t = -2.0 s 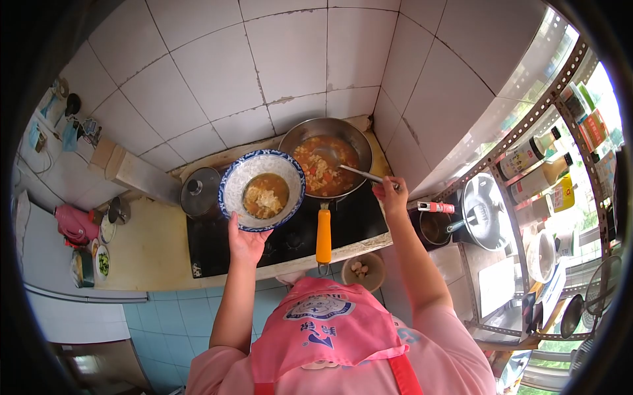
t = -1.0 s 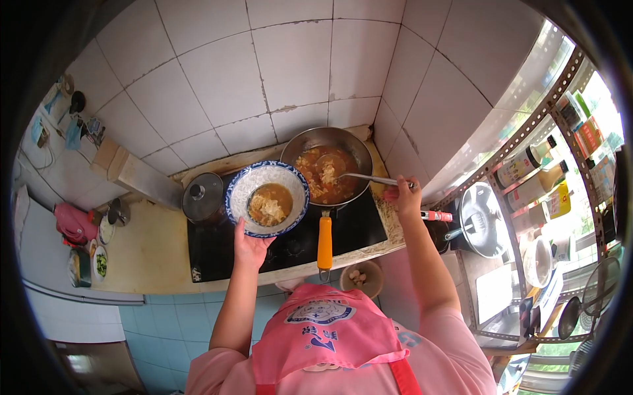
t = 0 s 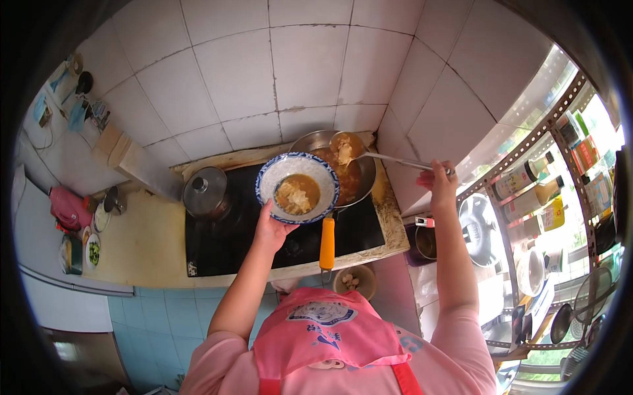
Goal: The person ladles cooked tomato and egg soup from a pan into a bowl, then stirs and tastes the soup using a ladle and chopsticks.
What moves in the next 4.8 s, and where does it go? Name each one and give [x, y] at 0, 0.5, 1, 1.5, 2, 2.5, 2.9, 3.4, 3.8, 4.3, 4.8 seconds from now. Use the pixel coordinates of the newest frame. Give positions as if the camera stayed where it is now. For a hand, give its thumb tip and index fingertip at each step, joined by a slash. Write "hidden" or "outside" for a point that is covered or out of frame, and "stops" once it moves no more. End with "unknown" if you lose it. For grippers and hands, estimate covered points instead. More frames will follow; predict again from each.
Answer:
blue-and-white patterned soup bowl: [297, 188] [314, 177] [304, 181] [276, 189] [268, 195] stops
long-handled metal ladle: [386, 158] [365, 171] [355, 171] [391, 173] [369, 177] [368, 184] [373, 182] [376, 187] [382, 174] [370, 182] [373, 181]
left hand: [269, 199]/[286, 196] [286, 186]/[304, 184] [275, 191]/[293, 187] [249, 206]/[263, 197] [240, 215]/[255, 205] [241, 214]/[257, 204] unknown
right hand: [436, 161]/[434, 167] [421, 170]/[418, 175] [403, 204]/[406, 198] [422, 189]/[421, 189] [392, 187]/[394, 187] [397, 187]/[398, 190] [399, 184]/[401, 187] [409, 181]/[410, 187] [404, 193]/[407, 190] [399, 191]/[400, 192] [405, 190]/[406, 193]

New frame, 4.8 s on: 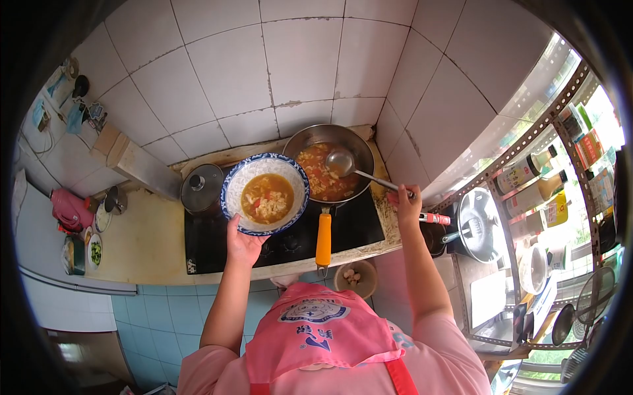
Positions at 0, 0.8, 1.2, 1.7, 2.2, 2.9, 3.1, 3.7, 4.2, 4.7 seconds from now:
blue-and-white patterned soup bowl: [264, 194] [268, 193] [280, 188] [293, 183] [255, 215] [137, 283] [130, 279] [125, 264] [123, 253] [127, 247]
long-handled metal ladle: [368, 176] [371, 171] [375, 159] [359, 160] [303, 218] [117, 311] [108, 302] [102, 270] [97, 257] [95, 256]
left hand: [235, 214]/[252, 204] [240, 212]/[256, 202] [252, 204]/[267, 196] [263, 198]/[279, 190] [229, 250]/[241, 231] [123, 307]/[131, 296] [119, 301]/[126, 291] [117, 281]/[121, 275] [112, 266]/[115, 261] [115, 260]/[119, 257]
right hand: [402, 185]/[402, 188] [410, 176]/[410, 180] [420, 162]/[420, 169] [425, 168]/[422, 176] [375, 265]/[382, 255] [152, 343]/[143, 339] [134, 329]/[126, 324] [114, 284]/[110, 279] [104, 270]/[101, 266] [101, 268]/[99, 264]

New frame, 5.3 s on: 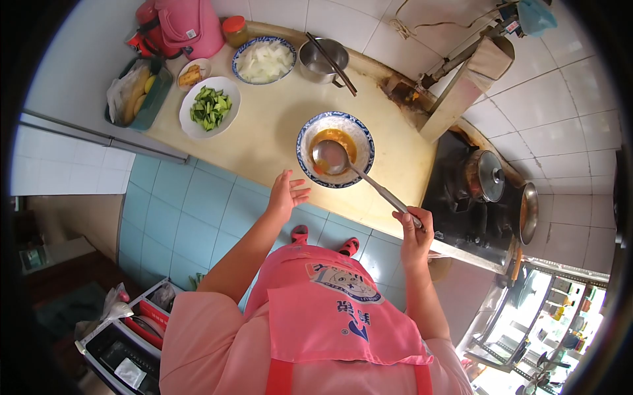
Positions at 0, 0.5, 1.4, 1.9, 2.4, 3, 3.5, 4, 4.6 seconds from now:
long-handled metal ladle: [363, 175] [364, 177] [362, 173] [367, 166] [379, 169] [394, 194] [544, 241] [551, 259] [545, 250]
left hand: [285, 170]/[291, 172] [286, 182]/[291, 182] [284, 187]/[291, 185] [286, 186]/[292, 184] [297, 194]/[305, 193] [322, 214]/[327, 210] [435, 272]/[434, 261] [520, 214]/[525, 203] [510, 187]/[512, 182]
right hand: [406, 215]/[407, 211] [394, 222]/[400, 215] [401, 208]/[401, 205] [399, 210]/[403, 204] [397, 225]/[402, 216] [437, 224]/[433, 224] [545, 273]/[542, 273] [550, 280]/[548, 279] [546, 272]/[544, 271]

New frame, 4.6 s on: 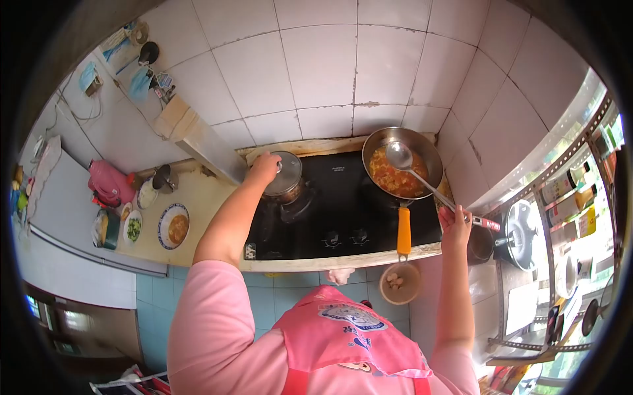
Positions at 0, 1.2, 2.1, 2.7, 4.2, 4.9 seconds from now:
long-handled metal ladle: [423, 181] [456, 180] [442, 186] [221, 301] [94, 300] [99, 273]
steel pan with orange handle: [402, 165] [402, 165] [380, 187] [222, 287] [111, 297] [110, 286]
left hand: [277, 167]/[280, 161] [411, 220]/[415, 222] [389, 274]/[386, 275] [234, 387]/[235, 384] [116, 340]/[118, 340] [112, 326]/[114, 326]
right hand: [460, 205]/[459, 207] [485, 203]/[483, 203] [490, 210]/[488, 207] [273, 325]/[276, 317] [104, 301]/[99, 301] [103, 274]/[104, 270]

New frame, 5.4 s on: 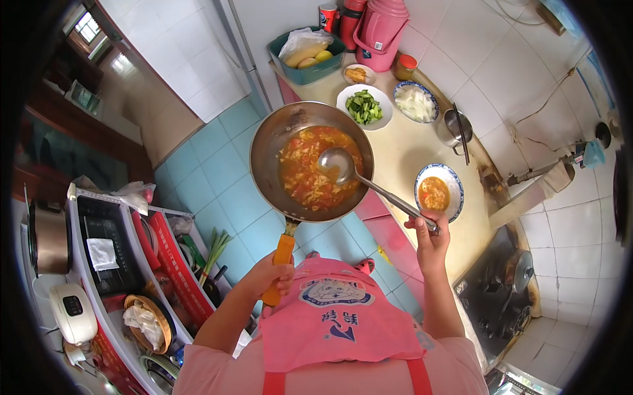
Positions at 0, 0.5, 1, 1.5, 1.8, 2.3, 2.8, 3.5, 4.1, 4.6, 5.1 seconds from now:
long-handled metal ladle: [375, 187] [373, 194] [384, 201] [402, 196] [402, 197] [407, 195] [408, 195] [400, 199] [396, 201] [397, 201] [407, 196]
steel pan with orange handle: [312, 163] [323, 167] [334, 173] [341, 172] [342, 172] [344, 171] [341, 169] [338, 170] [340, 171] [343, 172] [345, 173]
left hand: [293, 268]/[291, 264] [297, 275]/[295, 270] [302, 279]/[300, 274] [308, 279]/[305, 273] unknown
right hand: [419, 219]/[422, 214] [410, 222]/[408, 218] [416, 236]/[416, 232] [439, 228]/[436, 225] [441, 226]/[437, 224] [450, 224]/[445, 222] [443, 229]/[441, 226] [441, 227]/[439, 227] [429, 229]/[428, 230] [433, 228]/[430, 229] [437, 231]/[436, 229]

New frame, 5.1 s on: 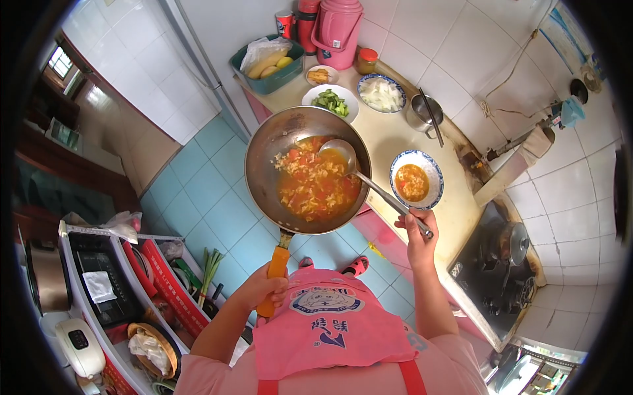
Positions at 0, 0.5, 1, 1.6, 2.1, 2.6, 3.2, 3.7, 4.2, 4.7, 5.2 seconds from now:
long-handled metal ladle: [374, 186] [371, 186] [379, 187] [378, 187] [382, 189] [409, 195] [453, 194] [450, 201] [460, 198] [426, 198] [417, 197]
steel pan with orange handle: [308, 172] [310, 173] [313, 174] [314, 173] [319, 173] [348, 169] [369, 169] [366, 171] [365, 173] [364, 175] [360, 173]
right hand: [410, 216]/[410, 214] [412, 208]/[410, 209] [419, 212]/[418, 212] [418, 214]/[417, 215] [430, 210]/[426, 211] [451, 220]/[446, 222] [491, 228]/[486, 230] [471, 227]/[469, 228] [465, 234]/[469, 231] [461, 221]/[456, 223] [445, 217]/[441, 220]

